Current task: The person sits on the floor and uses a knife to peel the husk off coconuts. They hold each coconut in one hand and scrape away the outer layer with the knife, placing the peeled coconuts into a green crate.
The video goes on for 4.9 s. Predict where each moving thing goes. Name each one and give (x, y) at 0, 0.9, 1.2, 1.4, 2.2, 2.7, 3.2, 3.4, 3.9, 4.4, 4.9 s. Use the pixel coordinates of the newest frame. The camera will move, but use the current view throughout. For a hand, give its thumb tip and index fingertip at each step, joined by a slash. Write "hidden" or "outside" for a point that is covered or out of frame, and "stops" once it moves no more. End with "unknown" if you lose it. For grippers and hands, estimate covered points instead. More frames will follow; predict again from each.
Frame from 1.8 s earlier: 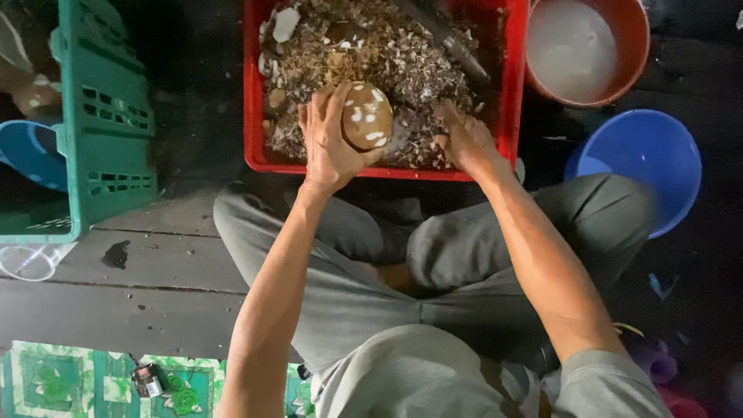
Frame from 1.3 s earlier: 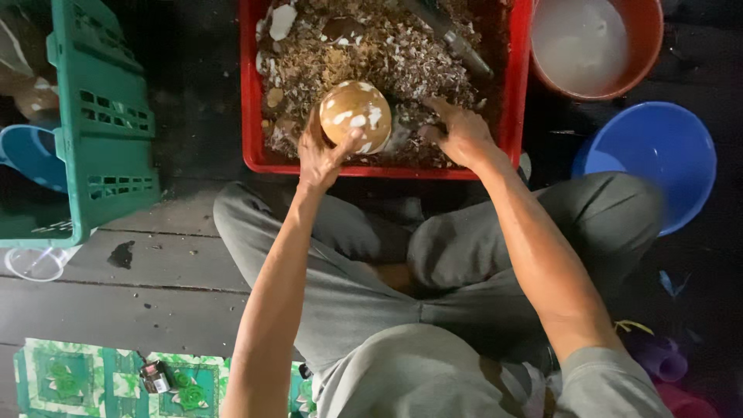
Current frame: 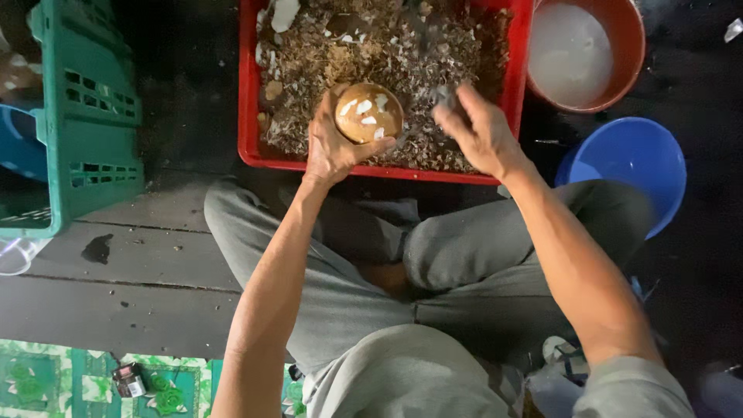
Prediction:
round tan coconut with white patches: (369, 114) (370, 110) (372, 109) (371, 112) (371, 121) (379, 114) (373, 124) (377, 118) (376, 116) (382, 111) (385, 113)
large dark-bladed knife: (434, 72) (401, 128) (408, 122) (409, 113) (451, 81) (407, 113) (478, 62) stops
small dark metal peeling knife: hidden hidden hidden hidden hidden hidden hidden hidden (442, 131) (380, 71) (385, 67)
left hand: (393, 142)/(349, 86) (393, 146)/(358, 87) (396, 140)/(357, 83) (397, 133)/(363, 84) (387, 138)/(357, 88) (401, 146)/(362, 86) (398, 158)/(350, 84) (398, 160)/(345, 78) (397, 151)/(354, 80) (406, 142)/(363, 80) (409, 146)/(365, 80)
right hand: (441, 112)/(444, 106) (433, 144)/(443, 120) (435, 136)/(449, 111) (435, 133)/(451, 114) (466, 103)/(475, 91) (441, 126)/(449, 104) (475, 88)/(493, 67) (449, 143)/(463, 129) (431, 138)/(439, 117) (418, 121)/(420, 95) (405, 88)/(405, 74)

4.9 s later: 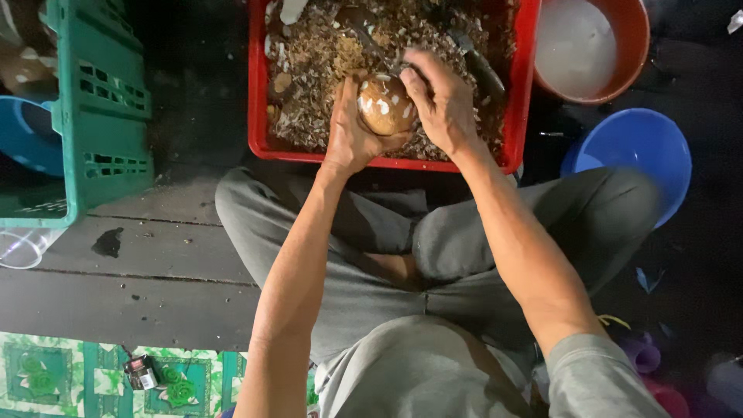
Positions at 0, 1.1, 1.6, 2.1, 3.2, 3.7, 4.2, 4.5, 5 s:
round tan coconut with white patches: (385, 104) (378, 108) (387, 104) (398, 122) stops
small dark metal peeling knife: (385, 58) (362, 68) (397, 75) (479, 51) (463, 43) (429, 55) (378, 67) (373, 74) (390, 65)
large brown-skinned coconut meat piece: (354, 19) (354, 19) (354, 19) (341, 22) (416, 82) (403, 105) (395, 103) (391, 103) (398, 97)
left hand: (410, 136)/(366, 71) (400, 126)/(365, 75) (408, 138)/(367, 74) (354, 49)/(343, 25) (406, 101)/(399, 87) (407, 128)/(391, 81) (409, 116)/(389, 76) (409, 114)/(392, 80) (413, 110)/(392, 77)
right hand: (406, 78)/(406, 65) (385, 89)/(386, 92) (425, 85)/(419, 84) (482, 72)/(470, 75) (436, 81)/(444, 73) (432, 87)/(433, 96) (404, 78)/(403, 78) (409, 81)/(407, 79) (426, 78)/(421, 69)

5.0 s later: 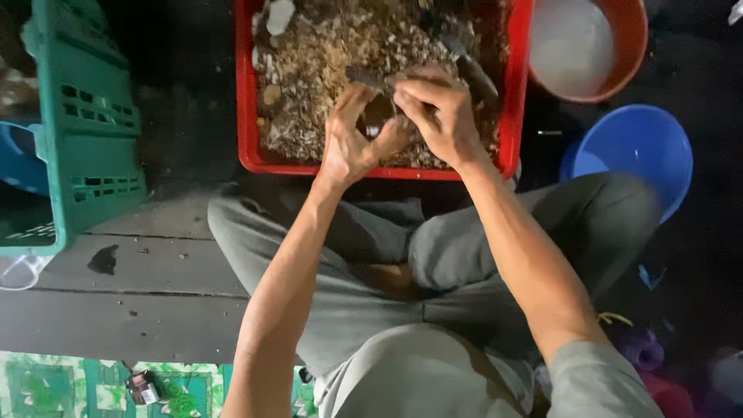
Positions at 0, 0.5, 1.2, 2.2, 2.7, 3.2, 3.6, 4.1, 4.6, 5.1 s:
small dark metal peeling knife: (371, 80) (392, 90) (355, 114) (358, 95) (413, 72) (375, 99) (391, 80) (365, 98) (349, 123) (407, 79)
large brown-skinned coconut meat piece: (378, 114) (382, 121) (377, 126) (377, 118) (384, 125) (376, 128) (380, 125) (376, 129) (369, 136) (377, 124)
left hand: (396, 124)/(374, 92) (405, 132)/(378, 98) (388, 139)/(373, 97) (402, 125)/(381, 94) (403, 139)/(384, 99) (398, 132)/(380, 99) (402, 130)/(379, 92) (401, 131)/(386, 106) (385, 122)/(378, 100) (399, 135)/(380, 97)
right hand: (408, 92)/(403, 83) (408, 104)/(401, 98) (390, 108)/(387, 109) (385, 111)/(384, 103) (432, 92)/(428, 98) (392, 112)/(390, 108) (405, 97)/(403, 93) (390, 110)/(388, 108) (382, 116)/(383, 118) (421, 92)/(414, 91)

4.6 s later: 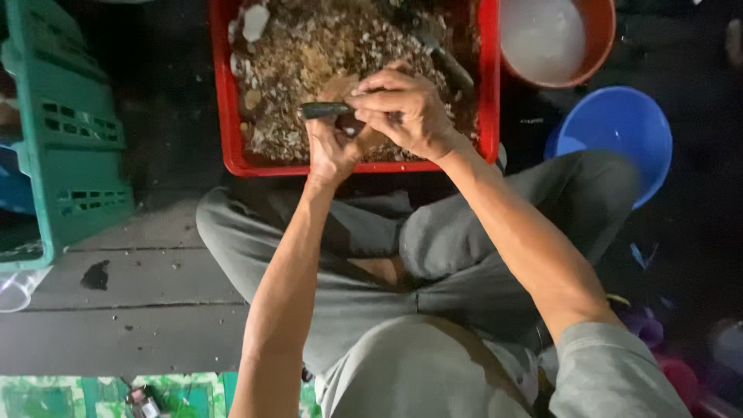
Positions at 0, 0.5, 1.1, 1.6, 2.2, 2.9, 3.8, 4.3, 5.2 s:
small dark metal peeling knife: (330, 109) (387, 62) (340, 87) (355, 62) (378, 57) (377, 70) (364, 66) (390, 59) (373, 79)
large brown-skinned coconut meat piece: (351, 122) (359, 108) (359, 106) (365, 103) (371, 98) (362, 103) (359, 108) (359, 107) (367, 99)
small white coconut meat piece: hidden hidden hidden hidden (346, 93) (298, 114) stops
left hand: (367, 107)/(360, 85) (382, 120)/(361, 82) (389, 115)/(360, 82) (391, 111)/(362, 73) (382, 104)/(351, 60) (380, 115)/(361, 92) (382, 107)/(368, 88) (382, 109)/(366, 88) (373, 114)/(358, 79)
right hand: (364, 101)/(365, 103) (403, 74)/(396, 73) (369, 90)/(371, 88) (376, 74)/(375, 71) (399, 81)/(392, 78) (399, 91)/(393, 84) (379, 73)/(379, 79) (402, 62)/(397, 59) (404, 97)/(397, 99)

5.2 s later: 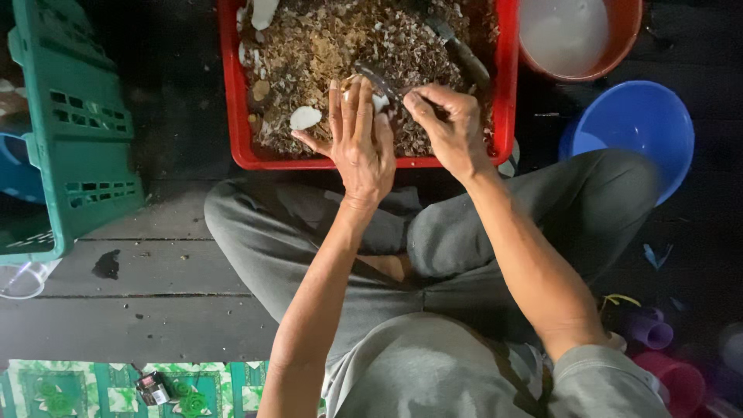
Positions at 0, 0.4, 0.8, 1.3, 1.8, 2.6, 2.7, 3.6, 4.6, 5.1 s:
small dark metal peeling knife: (380, 81) (364, 82) (354, 76) (381, 76) (369, 65) (345, 108) (351, 87) (366, 73) (395, 66) (412, 68)
large brown-skinned coconut meat piece: (374, 101) (368, 105) (364, 111) (362, 114) (370, 102) (368, 122) (368, 114) (377, 111) (368, 98) (383, 92)
left hand: (379, 116)/(364, 81) (388, 121)/(367, 83) (389, 114)/(367, 88) (382, 115)/(368, 85) (387, 114)/(366, 80) (395, 118)/(373, 80) (392, 118)/(374, 82) (392, 119)/(371, 82) (389, 118)/(363, 69) (392, 104)/(390, 70)
right hand: (411, 100)/(404, 101) (396, 101)/(392, 98) (381, 93)/(379, 89) (399, 76)/(393, 66) (399, 86)/(389, 84) (377, 106)/(377, 103) (377, 107)/(375, 98) (393, 98)/(391, 96) (416, 86)/(411, 76) (431, 88)/(425, 82)

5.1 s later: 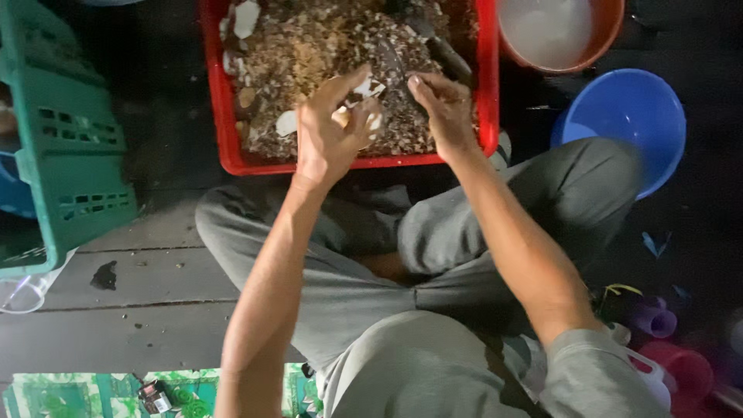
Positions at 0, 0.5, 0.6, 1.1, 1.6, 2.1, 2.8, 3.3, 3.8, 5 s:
small dark metal peeling knife: (395, 65) (402, 88) (404, 92) (394, 70) (399, 69) (378, 65) (334, 103) (339, 104) (331, 101) (337, 82)
small white coconut meat piece: (287, 122) (287, 122) (287, 122) (287, 122) (286, 123) (335, 114) (336, 113) (351, 118) (348, 116) (350, 101)
right hand: (415, 84)/(409, 79) (420, 97)/(412, 92) (417, 96)/(408, 93) (411, 96)/(407, 89) (415, 94)/(412, 86) (399, 95)/(392, 89) (364, 113)/(359, 104) (370, 106)/(368, 101) (360, 110)/(356, 100) (371, 105)/(363, 90)

